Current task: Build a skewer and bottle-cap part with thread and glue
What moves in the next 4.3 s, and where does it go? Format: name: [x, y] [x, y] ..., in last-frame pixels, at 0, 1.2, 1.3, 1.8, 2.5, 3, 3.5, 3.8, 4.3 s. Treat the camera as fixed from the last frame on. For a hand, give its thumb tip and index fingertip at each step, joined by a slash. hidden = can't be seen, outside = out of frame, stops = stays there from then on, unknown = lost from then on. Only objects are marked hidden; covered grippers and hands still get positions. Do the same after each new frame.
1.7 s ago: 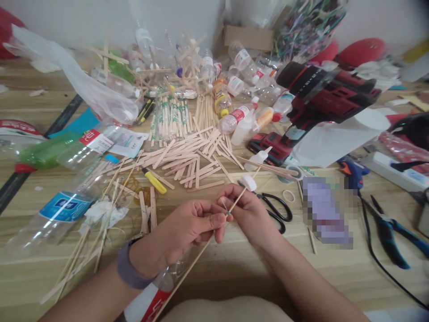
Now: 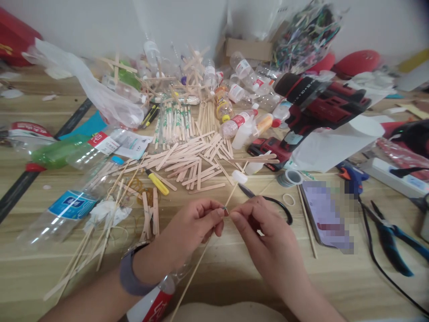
wooden skewer with white bottle cap and stick blades: [221, 215] [227, 218] [225, 217] [223, 216] [235, 233] [226, 221] [231, 226] [233, 229] [228, 221]
thin thread: [226, 210] [234, 215] [232, 213] [229, 212] [239, 229] [233, 218] [234, 222] [237, 226] [235, 219]
left hand: [228, 209]/[225, 223] [233, 215]/[228, 232] [232, 214]/[227, 230] [230, 212]/[227, 229] [246, 229]/[239, 242] [234, 218]/[234, 231] [241, 222]/[234, 236] [242, 227]/[237, 237] [239, 217]/[234, 231]
right hand: [234, 211]/[232, 228] [223, 205]/[228, 215] [238, 200]/[236, 217] [233, 217]/[241, 235] [224, 209]/[226, 215] [243, 213]/[240, 231] [231, 216]/[231, 220] [224, 209]/[226, 216] [242, 213]/[241, 231]

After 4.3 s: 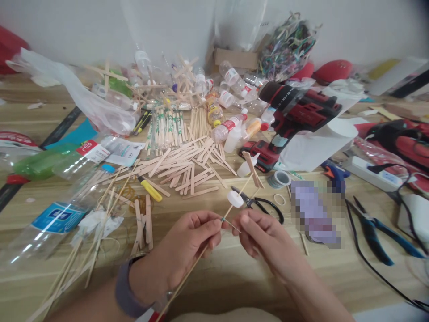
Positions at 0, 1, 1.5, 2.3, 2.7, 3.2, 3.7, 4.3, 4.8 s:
wooden skewer with white bottle cap and stick blades: [220, 224] [226, 237] [225, 237] [210, 242] [214, 231] [214, 229] stops
thin thread: [226, 222] [229, 232] [228, 233] [217, 222] [219, 223] [218, 224] [219, 224] [218, 221] [218, 225]
left hand: [230, 219]/[226, 233] [238, 234]/[225, 244] [234, 235]/[224, 237] [230, 233]/[219, 236] [226, 223]/[217, 229] [226, 222]/[219, 225] [226, 225]/[219, 227] [222, 222]/[221, 229] [226, 225]/[221, 230]
right hand: [232, 215]/[233, 233] [223, 222]/[224, 222] [222, 226]/[222, 222] [221, 220]/[221, 222] [226, 218]/[225, 230] [221, 222]/[220, 232] [222, 224]/[222, 233] [218, 221]/[219, 234] [220, 229]/[219, 224]

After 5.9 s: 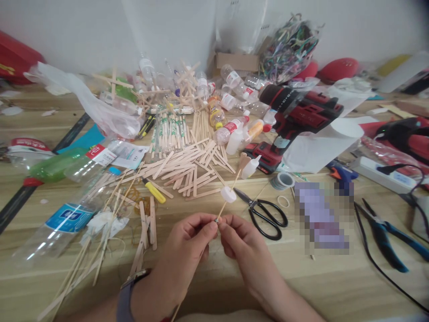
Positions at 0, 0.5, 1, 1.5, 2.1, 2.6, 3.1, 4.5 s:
left hand: [222, 221]/[224, 224] [224, 220]/[219, 228] [222, 220]/[216, 231] [222, 221]/[218, 228] [222, 221]/[220, 228] [223, 225]/[223, 232] [228, 227]/[224, 238] [220, 222]/[223, 229]

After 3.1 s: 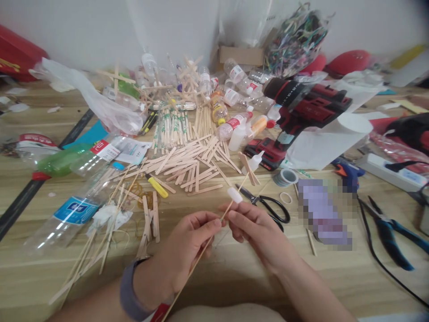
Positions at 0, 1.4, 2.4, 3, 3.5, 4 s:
wooden skewer with white bottle cap and stick blades: [219, 223] [219, 220] [222, 226] [229, 237] stops
thin thread: [223, 221] [221, 217] [224, 224] [229, 238] [228, 242] [225, 241]
left hand: [230, 221]/[226, 232] [222, 217]/[225, 224] [233, 222]/[228, 228] [239, 238]/[228, 245] [239, 240]/[226, 250] [226, 238]/[222, 248]
right hand: [225, 211]/[222, 215] [221, 226]/[233, 230] [220, 229]/[228, 231] [232, 222]/[236, 231] [230, 227]/[234, 236] [231, 228]/[235, 235]

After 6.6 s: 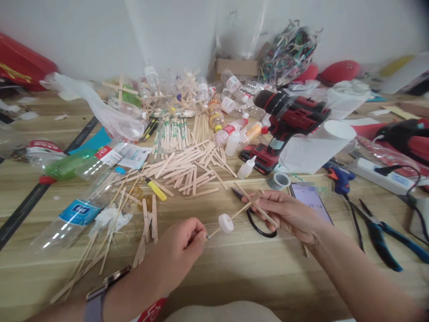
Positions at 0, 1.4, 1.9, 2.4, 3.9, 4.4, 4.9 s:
wooden skewer with white bottle cap and stick blades: [210, 237] [213, 234] [207, 230] [203, 214] [212, 218] [215, 219] [220, 223]
thin thread: [207, 239] [211, 237] [206, 232] [203, 215] [212, 218] [215, 219] [220, 223]
glue bottle with yellow-green label: [246, 169] [246, 169] [246, 169] [248, 167] [265, 221] [261, 231] [260, 252]
left hand: [205, 232]/[202, 246] [213, 232]/[207, 246] [207, 227]/[203, 239] [207, 212]/[198, 224] [212, 216]/[210, 227] [213, 216]/[213, 228] [215, 222]/[216, 234]
right hand: [251, 201]/[249, 206] [249, 197]/[245, 203] [259, 181]/[258, 178] [239, 169]/[252, 169] [262, 227]/[261, 209] [256, 239]/[267, 222] [246, 249]/[253, 232]

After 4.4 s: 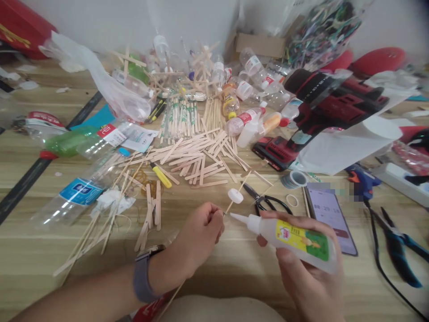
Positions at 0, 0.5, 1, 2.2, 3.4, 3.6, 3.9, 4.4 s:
wooden skewer with white bottle cap and stick blades: [225, 214] [230, 218] [232, 219] stops
thin thread: [225, 214] [230, 218] [232, 219] stops
glue bottle with yellow-green label: [293, 240] [296, 266] [289, 273] [293, 279] [286, 272] [291, 272] [299, 273] [301, 265]
left hand: [223, 210]/[222, 223] [225, 217]/[224, 229] [227, 214]/[227, 228] [228, 217]/[228, 230] stops
right hand: [279, 245]/[291, 226] [263, 252]/[275, 236] [256, 259]/[265, 246] [258, 259]/[266, 244] [261, 261]/[266, 244] unknown

